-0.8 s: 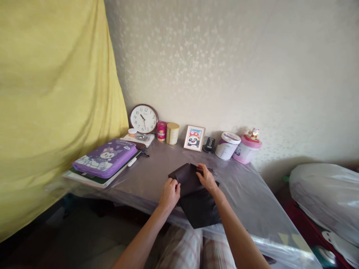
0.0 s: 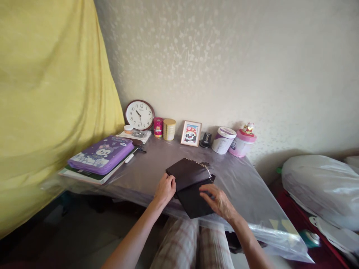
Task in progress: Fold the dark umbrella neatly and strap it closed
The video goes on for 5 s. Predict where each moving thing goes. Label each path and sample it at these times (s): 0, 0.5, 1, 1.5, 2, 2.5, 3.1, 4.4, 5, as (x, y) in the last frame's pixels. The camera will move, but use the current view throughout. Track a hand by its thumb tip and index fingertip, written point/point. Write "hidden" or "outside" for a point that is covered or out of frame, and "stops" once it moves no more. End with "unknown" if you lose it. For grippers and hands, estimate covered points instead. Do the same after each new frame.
dark folding umbrella: (191, 185) (195, 188) (195, 188) (195, 187) (196, 186) (198, 188) (196, 187) stops
left hand: (173, 180)/(176, 180) (175, 191)/(178, 188) (178, 196)/(182, 194) (180, 205)/(188, 195) (184, 195)/(190, 192) (184, 186)/(187, 187) (181, 177)/(182, 181) (175, 173)/(175, 167) (176, 190)/(177, 179)
right hand: (203, 193)/(199, 190) (207, 216)/(200, 212) (208, 214)/(202, 213) (208, 209)/(203, 207) (214, 198)/(209, 195) (217, 179)/(214, 178) (211, 162)/(210, 161) (208, 183)/(203, 182) (205, 218)/(197, 210)

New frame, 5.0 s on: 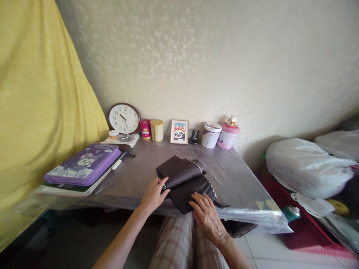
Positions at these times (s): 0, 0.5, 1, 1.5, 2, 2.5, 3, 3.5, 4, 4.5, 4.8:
left hand: (168, 189)/(168, 178) (168, 186)/(168, 177) (174, 188)/(174, 179) (170, 177)/(170, 182) (167, 175)/(168, 179) (166, 176)/(166, 172) (172, 187)/(169, 176) (173, 184)/(173, 175) stops
right hand: (196, 210)/(189, 204) (196, 198)/(191, 197) (186, 176)/(181, 175) (200, 166)/(199, 163) (194, 160)/(193, 159) (187, 168)/(184, 165) (202, 186)/(197, 184) (200, 210)/(195, 209) (198, 213)/(193, 203) (200, 203)/(196, 201) (200, 192)/(194, 188)

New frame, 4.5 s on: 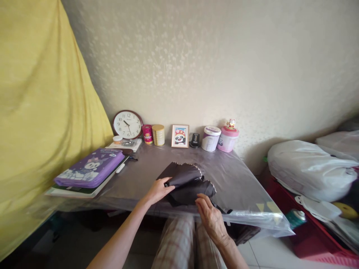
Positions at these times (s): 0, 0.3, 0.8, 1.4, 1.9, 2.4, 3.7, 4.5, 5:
left hand: (174, 186)/(174, 178) (174, 184)/(172, 179) (170, 177)/(171, 174) (168, 179)/(171, 177) (173, 187)/(171, 180) (169, 182)/(167, 176) (165, 169)/(166, 167) (166, 167)/(166, 164) (166, 171)/(167, 169)
right hand: (199, 204)/(195, 202) (199, 193)/(193, 190) (194, 178)/(190, 177) (188, 170)/(185, 170) (180, 165)/(177, 165) (190, 172)/(187, 172) unknown

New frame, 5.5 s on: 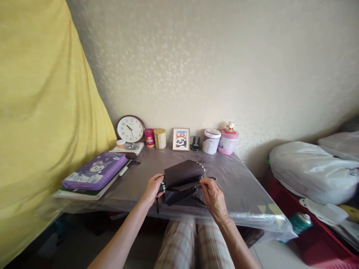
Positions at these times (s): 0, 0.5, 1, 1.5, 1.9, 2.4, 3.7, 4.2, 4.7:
dark folding umbrella: (183, 182) (180, 185) (178, 185) (176, 186) (176, 186) (179, 185) (189, 192) (190, 194) (193, 199)
left hand: (165, 176)/(167, 175) (166, 181)/(168, 180) (165, 183)/(166, 180) (166, 189)/(162, 179) (165, 189)/(165, 180) (165, 188)/(168, 185) (187, 212)/(184, 198) (186, 227)/(192, 209) (179, 212)/(191, 224)
right hand: (204, 185)/(200, 183) (194, 173)/(190, 173) (184, 169)/(182, 170) (178, 173)/(176, 173) (175, 180)/(174, 182) (193, 186)/(194, 190) (196, 181)/(191, 184) (194, 179)/(194, 177) (198, 178)/(194, 180)

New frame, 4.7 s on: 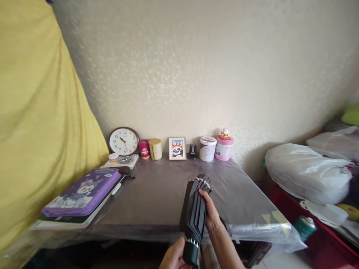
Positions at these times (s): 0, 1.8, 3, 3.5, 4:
dark folding umbrella: (195, 215) (196, 222) (197, 222) (193, 223) (186, 227)
left hand: (180, 234)/(195, 246) (203, 254)/(201, 245) unknown
right hand: (198, 190)/(193, 193) (198, 193)/(194, 194) (199, 193)/(195, 200) (195, 197)/(195, 196) (205, 194)/(191, 192)

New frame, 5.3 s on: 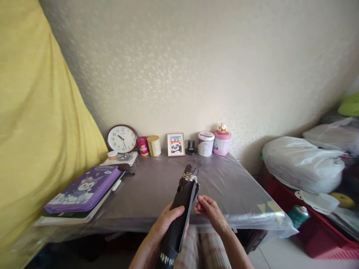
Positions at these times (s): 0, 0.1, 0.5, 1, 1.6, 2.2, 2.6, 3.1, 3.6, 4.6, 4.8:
dark folding umbrella: (179, 215) (178, 215) (180, 215) (182, 222) (176, 188) (175, 174) (158, 199) (160, 212) (166, 198) (174, 195) (173, 197)
left hand: (184, 206)/(186, 210) (182, 205)/(184, 208) (185, 205)/(185, 201) (187, 211)/(187, 210) (178, 186)/(181, 184) (178, 171)/(178, 172) (164, 192)/(165, 188) (168, 203)/(169, 192) unknown
right hand: (199, 197)/(197, 203) (201, 198)/(199, 205) (202, 197)/(202, 206) (207, 199)/(208, 208) (195, 174)/(196, 183) (189, 166)/(188, 173) (184, 184)/(186, 193) (187, 193)/(190, 204) (173, 185)/(175, 192) (176, 181)/(179, 187) (184, 178)/(186, 185)

